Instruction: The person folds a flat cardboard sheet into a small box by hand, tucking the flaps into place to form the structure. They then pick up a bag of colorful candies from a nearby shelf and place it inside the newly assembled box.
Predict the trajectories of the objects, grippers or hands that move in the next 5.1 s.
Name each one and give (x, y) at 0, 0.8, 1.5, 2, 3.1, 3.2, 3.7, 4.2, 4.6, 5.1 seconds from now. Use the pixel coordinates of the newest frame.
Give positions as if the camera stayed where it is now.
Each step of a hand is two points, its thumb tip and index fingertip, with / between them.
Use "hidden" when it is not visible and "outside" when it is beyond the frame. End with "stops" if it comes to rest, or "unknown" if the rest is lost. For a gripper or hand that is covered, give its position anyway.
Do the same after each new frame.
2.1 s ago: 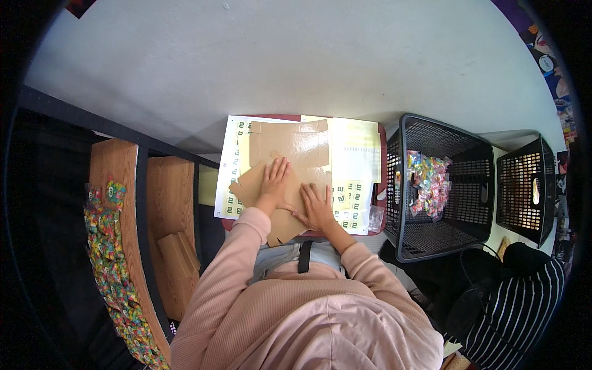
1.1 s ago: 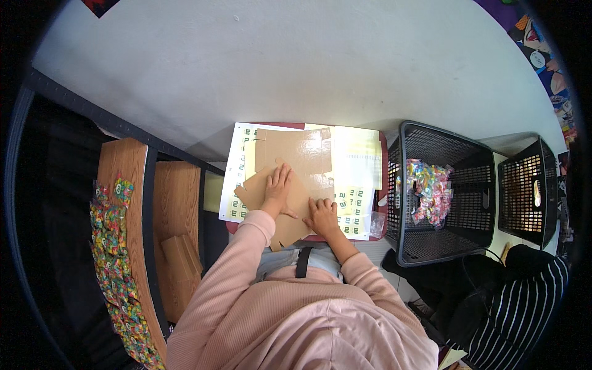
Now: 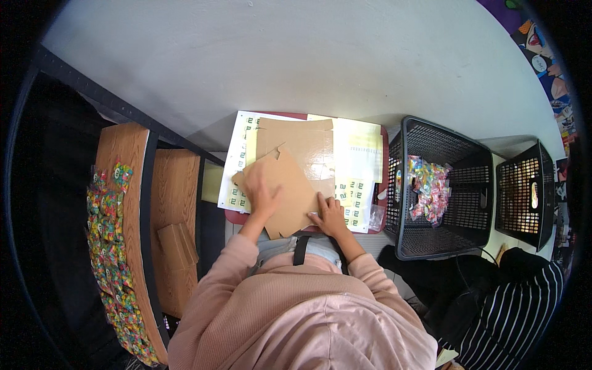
brown cardboard box blank: (278, 191) (310, 177) (309, 169) (304, 171) (283, 181) stops
left hand: (283, 191)/(266, 168) (322, 223)/(323, 203) (302, 205)/(306, 174) (305, 203)/(306, 172) (295, 197)/(297, 181) (287, 191)/(288, 177) (302, 174)/(299, 154) (309, 177)/(303, 152) unknown
right hand: (309, 215)/(321, 193) (345, 175)/(341, 174) (341, 180)/(355, 171) (341, 180)/(355, 170) (288, 181)/(301, 160) (286, 182)/(300, 161) (283, 191)/(297, 164) (287, 201)/(303, 172) (292, 218)/(309, 189) (296, 229)/(312, 199)

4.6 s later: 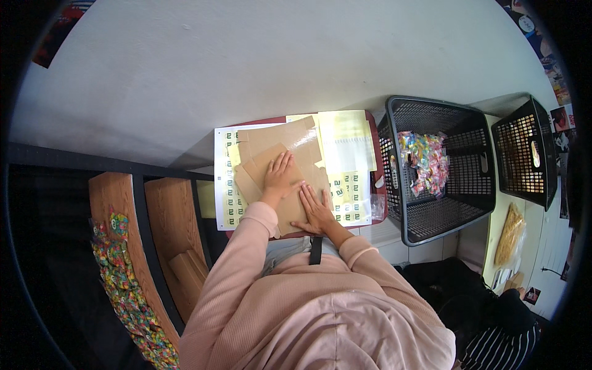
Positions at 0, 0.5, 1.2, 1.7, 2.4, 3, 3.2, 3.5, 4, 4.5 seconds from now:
right hand: (294, 224)/(304, 191) (299, 233)/(309, 200) (303, 195)/(308, 183) (326, 180)/(332, 175) (323, 179)/(330, 166) (319, 183)/(320, 162) (308, 185)/(314, 162) (312, 182)/(312, 162) (325, 191)/(321, 177) (324, 211)/(323, 194)

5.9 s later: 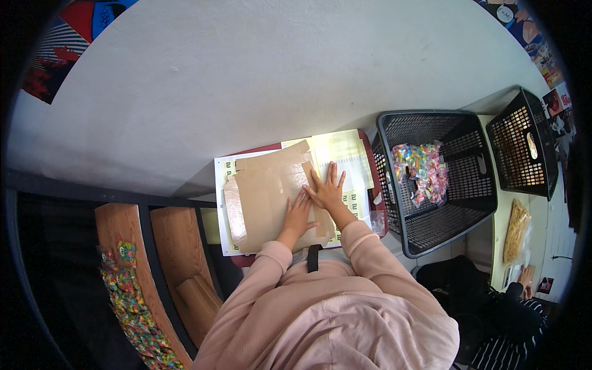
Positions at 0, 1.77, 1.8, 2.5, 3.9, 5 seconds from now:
brown cardboard box blank: (278, 207) (283, 202) (283, 200) (339, 152) (306, 135) (253, 98)
left hand: (318, 224)/(310, 196) (247, 227)/(233, 214) (246, 226)/(231, 214) (299, 220)/(304, 205) (227, 230)/(241, 199) (268, 216)/(252, 187)
right hand: (304, 187)/(314, 169) (337, 220)/(337, 214) (339, 221)/(339, 214) (431, 156)/(428, 153) (399, 172)/(399, 151) (385, 158)/(385, 136)

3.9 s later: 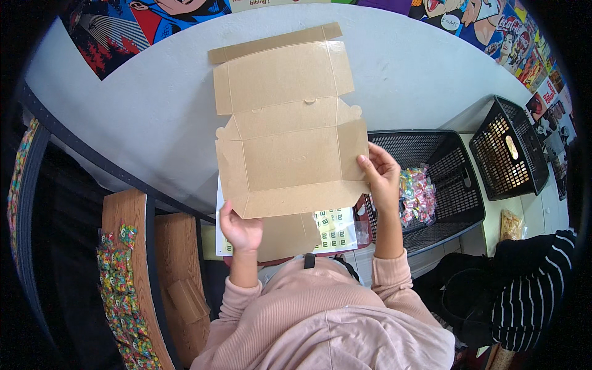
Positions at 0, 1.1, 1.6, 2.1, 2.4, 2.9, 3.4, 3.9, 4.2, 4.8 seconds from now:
brown cardboard box blank: (287, 129) (253, 105) (246, 102) (254, 93) (268, 87) (275, 87) (273, 88) (260, 121) (282, 133) (293, 150)
left hand: (223, 202)/(237, 181) (257, 195)/(246, 173) (245, 189)/(228, 167) (216, 194)/(239, 164) (242, 182)/(265, 157) (256, 172)/(266, 159) (248, 174)/(261, 165) (215, 169)/(235, 151) (255, 168)/(247, 148) (266, 180)/(247, 153)
right hand: (359, 157)/(360, 143) (347, 148)/(348, 133) (347, 148)/(337, 143) (342, 146)/(339, 135) (341, 142)/(340, 132) (339, 146)/(338, 139) (339, 150)/(338, 149) (332, 171)/(334, 172) (368, 179)/(349, 177) (355, 141)/(338, 136)

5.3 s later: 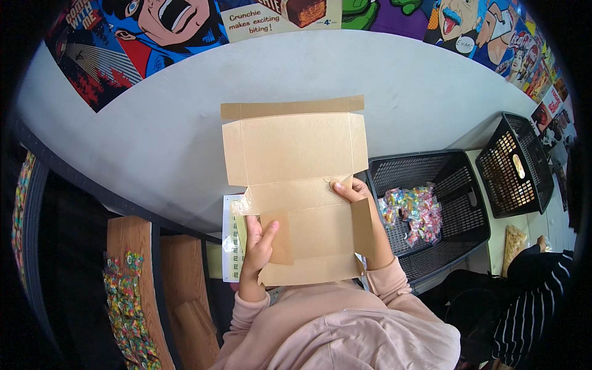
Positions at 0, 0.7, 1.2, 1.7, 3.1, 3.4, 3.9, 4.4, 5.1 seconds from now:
brown cardboard box blank: (298, 194) (301, 202) (303, 204) (300, 203) (298, 212) (300, 211) (302, 212) (303, 215) (302, 217)
left hand: (277, 223)/(256, 193) (240, 213)/(256, 194) (263, 207)/(276, 202) (258, 211)/(273, 210) (259, 205)/(267, 199) (264, 204)/(275, 198) (269, 203)/(277, 201) (268, 201)/(272, 195) (265, 203)/(266, 193)
right hand: (336, 183)/(329, 185) (345, 181)/(338, 193) (344, 190)/(344, 204) (342, 197)/(348, 213) (360, 164)/(342, 148) (350, 169)/(328, 167) (341, 161)/(329, 164) (348, 155)/(332, 162) (339, 182)/(331, 191)

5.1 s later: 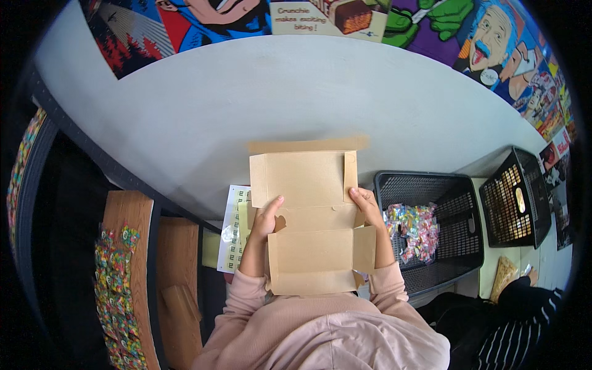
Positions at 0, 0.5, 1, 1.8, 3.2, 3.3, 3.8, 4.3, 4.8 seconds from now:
brown cardboard box blank: (310, 217) (310, 215) (310, 216) (311, 212) (317, 197) (317, 194) (285, 165) (288, 188) (310, 184)
left hand: (276, 198)/(278, 189) (268, 192)/(256, 166) (269, 181)/(277, 171) (264, 156)/(267, 167) (259, 189)/(277, 178) (271, 203)/(278, 183) (260, 203)/(255, 189) (255, 223)/(250, 208) (317, 205)/(313, 174)
right hand: (352, 189)/(342, 197) (348, 190)/(340, 190) (346, 191)/(338, 190) (343, 186)/(336, 184) (356, 173)/(346, 170) (359, 169)/(348, 168) (373, 202)/(359, 181) (359, 206)/(359, 195) (356, 234)/(353, 226)

